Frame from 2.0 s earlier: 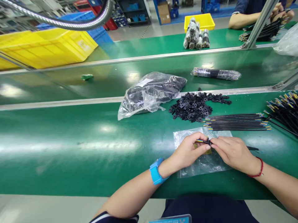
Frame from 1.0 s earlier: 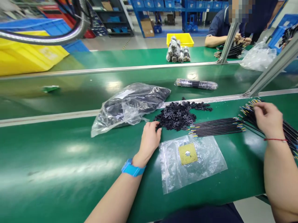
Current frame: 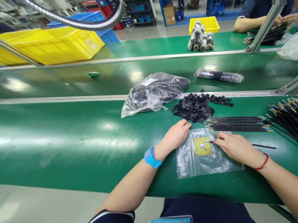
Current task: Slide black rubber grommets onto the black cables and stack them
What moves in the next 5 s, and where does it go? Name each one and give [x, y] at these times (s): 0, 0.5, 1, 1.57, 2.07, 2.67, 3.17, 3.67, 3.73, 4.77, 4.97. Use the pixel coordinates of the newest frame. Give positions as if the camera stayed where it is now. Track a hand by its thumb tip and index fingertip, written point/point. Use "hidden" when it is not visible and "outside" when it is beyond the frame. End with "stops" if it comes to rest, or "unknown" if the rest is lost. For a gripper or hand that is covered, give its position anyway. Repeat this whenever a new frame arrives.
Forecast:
black cable with colored wire ends: [242, 144] [234, 143] [232, 147] [231, 146] [231, 150] [230, 146] hidden hidden hidden hidden hidden
black rubber grommet: [190, 123] [199, 133] [203, 138] [206, 140] [211, 146] [210, 141] hidden hidden hidden hidden hidden
left hand: [188, 130]/[191, 129] [198, 136]/[200, 132] [204, 142]/[204, 137] [207, 142]/[206, 139] [209, 147]/[213, 145] [213, 146]/[208, 144] [184, 120]/[186, 116] [191, 122]/[194, 117] [193, 122]/[194, 116] [196, 128]/[197, 125] [200, 132]/[201, 128]
right hand: [220, 142]/[217, 144] [220, 142]/[212, 139] [217, 143]/[209, 139] [217, 144]/[212, 143] [214, 147]/[219, 156] [216, 146]/[211, 144] unknown

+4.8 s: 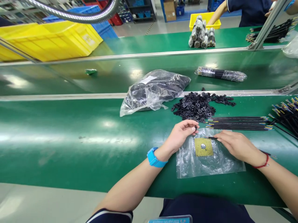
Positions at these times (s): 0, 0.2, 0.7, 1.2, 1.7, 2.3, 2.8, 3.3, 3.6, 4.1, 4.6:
black cable with colored wire ends: [239, 145] [236, 146] [237, 142] [236, 146] [234, 150] [231, 146] hidden hidden hidden hidden hidden
black rubber grommet: [196, 128] [200, 132] [202, 135] [206, 136] [212, 145] [212, 142] hidden hidden hidden hidden hidden
black cable with colored wire ends: hidden hidden hidden hidden hidden hidden hidden hidden [238, 129] [237, 131] [244, 145]
left hand: [197, 128]/[198, 125] [201, 132]/[202, 128] [203, 136]/[205, 132] [209, 137]/[204, 135] [209, 146]/[214, 146] [209, 144]/[210, 145] [193, 122]/[194, 119] [195, 118]/[195, 117] [199, 123]/[197, 121] stops
right hand: [220, 139]/[213, 138] [221, 141]/[213, 139] [221, 138]/[214, 136] [218, 140]/[214, 139] [214, 145]/[218, 154] [216, 146]/[213, 145] outside [261, 118]/[258, 115] [230, 129]/[231, 130] [226, 132]/[226, 132] [222, 141]/[215, 140]

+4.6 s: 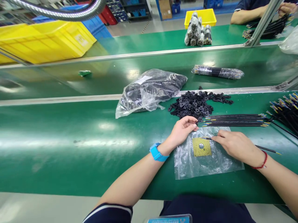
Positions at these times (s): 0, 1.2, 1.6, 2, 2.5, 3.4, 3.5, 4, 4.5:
black cable with colored wire ends: [242, 144] [233, 146] [234, 146] [273, 120] hidden hidden hidden hidden hidden
black rubber grommet: [197, 124] [209, 139] [212, 142] [251, 111] hidden hidden hidden hidden hidden
black rubber grommet: hidden hidden hidden hidden hidden hidden [195, 126] [201, 129] [200, 129]
left hand: [197, 125]/[196, 122] [208, 140]/[208, 139] [211, 143]/[212, 142] [192, 123]/[193, 120] [194, 124]/[195, 121] [195, 130]/[200, 128] [195, 129]/[200, 124] [201, 134]/[204, 128] [200, 132]/[205, 128]
right hand: [220, 140]/[213, 139] [215, 143]/[215, 148] [214, 143]/[219, 151] [245, 123]/[239, 120] unknown

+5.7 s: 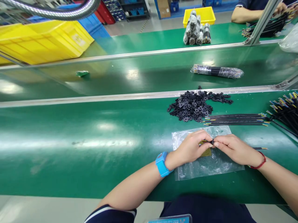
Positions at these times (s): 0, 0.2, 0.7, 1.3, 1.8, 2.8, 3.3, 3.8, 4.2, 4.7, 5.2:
black cable with colored wire ends: [233, 146] [234, 140] [251, 131] [232, 142] [295, 121] hidden hidden hidden hidden hidden hidden
black rubber grommet: [212, 142] [213, 136] [222, 127] [214, 142] [271, 105] hidden hidden hidden hidden hidden hidden
black cable with colored wire ends: hidden hidden hidden hidden hidden [232, 124] [236, 125] [240, 132] [240, 140] [237, 137] [237, 136]
black rubber grommet: hidden hidden hidden hidden hidden hidden hidden [193, 121] [196, 123] [203, 130] [203, 131]
left hand: [212, 145]/[213, 145] [209, 139]/[211, 134] [208, 133]/[208, 130] [213, 144]/[212, 142] [194, 124]/[196, 115] [182, 116]/[184, 115] [191, 124]/[193, 125] [190, 124]/[196, 121] [194, 126]/[198, 122] [203, 131]/[205, 127] [203, 132]/[206, 129]
right hand: [214, 143]/[221, 152] [220, 137]/[219, 141] [233, 130]/[228, 126] [218, 144]/[219, 149] [273, 114]/[267, 111] [227, 124]/[226, 127] [225, 125]/[224, 126] [229, 132]/[223, 131] [220, 141]/[218, 143] [224, 136]/[219, 135] [224, 134]/[221, 133]

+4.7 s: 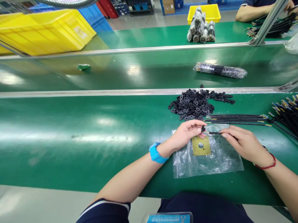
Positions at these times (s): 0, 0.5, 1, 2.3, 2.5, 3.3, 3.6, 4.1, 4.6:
black cable with colored wire ends: [237, 138] [238, 136] [243, 135] [235, 137] [232, 139] [235, 145] [234, 145] [284, 119] hidden
black rubber grommet: [203, 129] [204, 130] [203, 131] [205, 133] [207, 133] [214, 139] [214, 140] [265, 108] hidden
left hand: [204, 130]/[206, 126] [204, 131]/[207, 128] [204, 131]/[206, 129] [207, 134]/[208, 131] [209, 135]/[207, 129] [213, 143]/[215, 137] [214, 142]/[212, 140] [193, 120]/[195, 116] [191, 121]/[193, 117]
right hand: [225, 136]/[220, 135] [225, 134]/[221, 133] [224, 134]/[224, 132] [222, 140]/[219, 138] [218, 140]/[215, 138] [217, 142]/[217, 147] [217, 143]/[217, 144] [264, 115]/[263, 111] [252, 121]/[248, 118]

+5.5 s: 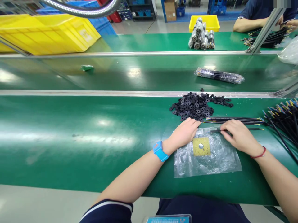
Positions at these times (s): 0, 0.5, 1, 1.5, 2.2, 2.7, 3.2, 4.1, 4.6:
black cable with colored wire ends: [235, 129] [237, 143] [236, 139] [232, 141] [232, 143] [232, 150] [229, 147] hidden hidden
black rubber grommet: hidden [198, 124] [204, 129] [208, 136] [213, 138] [214, 142] [211, 139] hidden hidden
left hand: [198, 128]/[201, 126] [197, 125]/[201, 122] [205, 132]/[205, 128] [211, 138]/[206, 136] [213, 142]/[211, 138] [213, 144]/[214, 142] [208, 140]/[211, 139] [190, 123]/[192, 120] [187, 123]/[190, 120]
right hand: [222, 132]/[221, 133] [219, 140]/[212, 139] [221, 135]/[215, 133] [219, 141]/[216, 142] [216, 141]/[216, 146] [216, 144]/[220, 156] [214, 142]/[214, 148] [243, 122]/[242, 119] [226, 126]/[226, 127]

